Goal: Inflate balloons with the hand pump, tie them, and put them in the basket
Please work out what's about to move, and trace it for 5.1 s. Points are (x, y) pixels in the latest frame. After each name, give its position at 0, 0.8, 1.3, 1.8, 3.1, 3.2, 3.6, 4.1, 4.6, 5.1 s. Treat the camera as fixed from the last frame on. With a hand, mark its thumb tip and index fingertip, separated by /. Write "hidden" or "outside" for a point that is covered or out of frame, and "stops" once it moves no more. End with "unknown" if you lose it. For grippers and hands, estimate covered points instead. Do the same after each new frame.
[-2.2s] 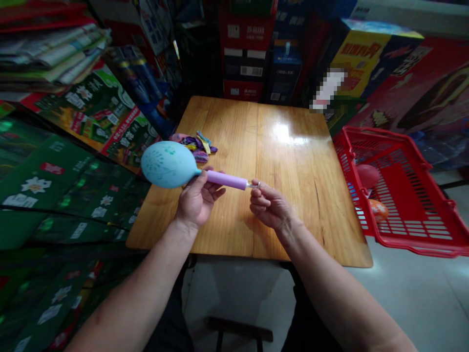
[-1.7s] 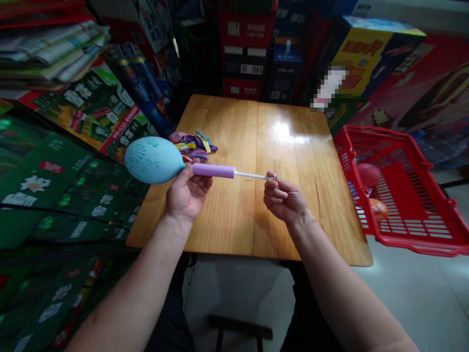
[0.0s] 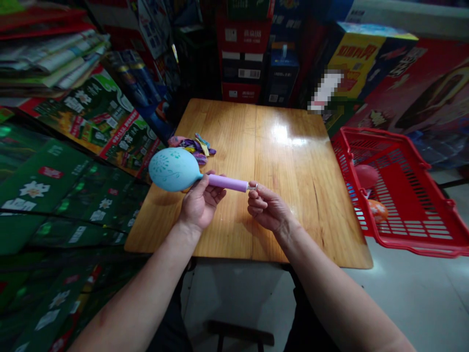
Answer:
light blue patterned balloon: (174, 169) (156, 165) (173, 167) (171, 169) (175, 168) (163, 165) (176, 168) (175, 170) (148, 165) (165, 165)
purple hand pump: (228, 183) (214, 176) (228, 183) (231, 183) (228, 184) (220, 179) (229, 183) (230, 185) (210, 174) (222, 182)
left hand: (208, 177)/(213, 173) (196, 172)/(202, 168) (205, 175)/(211, 171) (209, 178)/(214, 171) (206, 175)/(211, 172) (199, 173)/(205, 170) (210, 178)/(215, 174) (205, 177)/(212, 173) (193, 171)/(200, 168) (199, 173)/(205, 170)
right hand: (254, 186)/(252, 184) (266, 182)/(265, 179) (261, 184)/(258, 182) (256, 186)/(255, 184) (259, 184)/(257, 182) (265, 183)/(263, 180) (255, 187)/(253, 185) (258, 185)/(258, 183) (265, 181)/(265, 179) (259, 184)/(256, 182)

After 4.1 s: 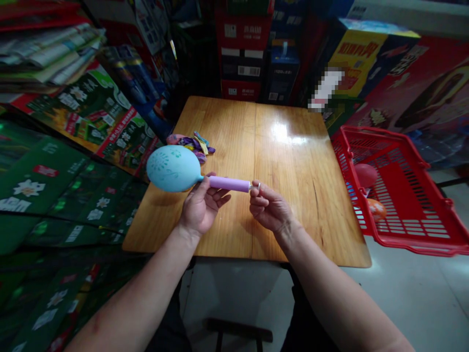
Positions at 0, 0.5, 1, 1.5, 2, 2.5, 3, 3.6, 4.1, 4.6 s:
light blue patterned balloon: (174, 168) (146, 163) (164, 164) (171, 166) (168, 166) (168, 164) (145, 164) (142, 164) (151, 165) (165, 166)
purple hand pump: (229, 184) (210, 173) (222, 181) (225, 183) (223, 182) (229, 183) (214, 175) (209, 174) (215, 177) (226, 183)
left hand: (205, 176)/(211, 172) (192, 170)/(199, 167) (198, 172)/(204, 169) (205, 175)/(211, 171) (205, 176)/(211, 172) (204, 175)/(209, 171) (195, 173)/(200, 167) (193, 172)/(199, 167) (194, 172)/(200, 169) (204, 175)/(209, 172)
right hand: (258, 184)/(258, 182) (265, 180)/(265, 178) (259, 183)/(256, 181) (254, 185)/(252, 183) (251, 188)/(248, 185) (259, 183)/(257, 181) (263, 181)/(262, 179) (265, 181)/(263, 179) (265, 182)/(263, 179) (256, 185)/(250, 183)

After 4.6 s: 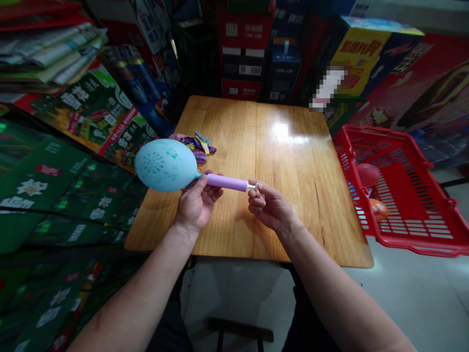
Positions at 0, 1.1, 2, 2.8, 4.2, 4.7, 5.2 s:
light blue patterned balloon: (166, 165) (131, 161) (135, 163) (98, 294) outside outside outside
purple hand pump: (227, 183) (226, 177) (221, 186) stops
left hand: (205, 175)/(210, 172) (174, 168)/(178, 165) (177, 172)/(181, 169) (175, 291)/(173, 291) outside outside outside
right hand: (257, 185)/(251, 183) (234, 188)/(235, 180) (230, 195)/(235, 181) (192, 324)/(191, 314) unknown

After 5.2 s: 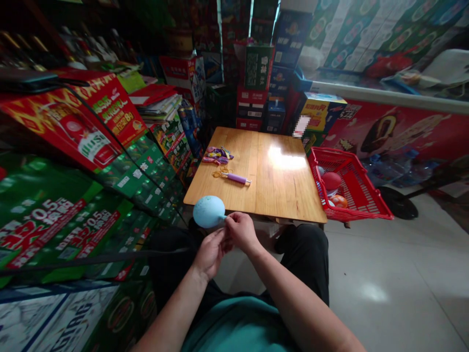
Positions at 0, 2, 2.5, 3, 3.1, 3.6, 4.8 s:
light blue patterned balloon: (209, 211) (216, 221) (224, 218) (236, 234) (236, 235) (234, 234) (227, 234)
left hand: (227, 229)/(232, 228) (215, 205)/(217, 207) (219, 197)/(220, 198) (231, 210)/(231, 209) (232, 211)/(232, 211) (235, 211)/(232, 207) (229, 215)/(230, 213)
right hand: (227, 219)/(226, 224) (228, 169)/(231, 169) (233, 175)/(233, 174) (236, 205)/(236, 202) (237, 206)/(237, 203) (235, 204)/(238, 201) (227, 213)/(230, 214)

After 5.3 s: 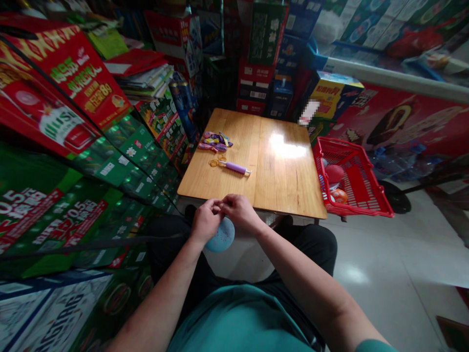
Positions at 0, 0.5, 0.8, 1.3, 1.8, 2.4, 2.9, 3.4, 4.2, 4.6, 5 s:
light blue patterned balloon: (220, 233) (224, 229) (225, 231) (223, 229) (224, 232) (224, 232) (226, 231) (228, 232) (223, 235) (225, 239) (233, 217)
yellow rubber band: (225, 205) (222, 204) (225, 205) (230, 205) (226, 206) (224, 204) (227, 205) hidden hidden hidden (246, 201)
left hand: (226, 210)/(225, 207) (219, 206)/(215, 204) (224, 208)/(221, 205) (229, 210)/(228, 207) (228, 211)/(225, 209) (225, 207)/(224, 205) (226, 208)/(222, 205) (231, 209)/(229, 203) (232, 212)/(233, 210) (230, 210)/(228, 208) (233, 204)/(229, 198)
right hand: (222, 207)/(222, 210) (228, 204)/(231, 208) (227, 206)/(230, 211) (226, 204)/(230, 209) (226, 205)/(227, 209) (228, 205)/(226, 208) (231, 206)/(231, 210) (230, 204)/(231, 209) (227, 208)/(225, 210) (231, 212)/(229, 212) (249, 199)/(249, 203)

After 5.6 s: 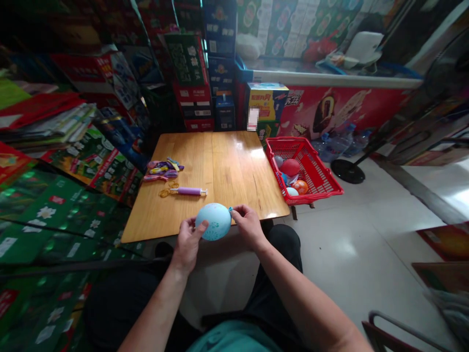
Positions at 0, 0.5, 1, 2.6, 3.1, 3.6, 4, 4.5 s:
light blue patterned balloon: (213, 221) (263, 195) (294, 177) (305, 189) stops
left hand: (205, 222)/(200, 217) (267, 189)/(260, 185) (301, 170)/(293, 164) (112, 299)/(97, 296) (182, 251)/(180, 242) (146, 181)/(152, 187) (122, 186)/(124, 188) (136, 186)/(137, 187)
right hand: (231, 210)/(232, 213) (286, 187)/(286, 187) (314, 178)/(316, 180) (265, 224)/(264, 226) (258, 223)/(257, 225) (236, 217)/(237, 220) (168, 189)/(167, 190) (153, 179)/(152, 179)

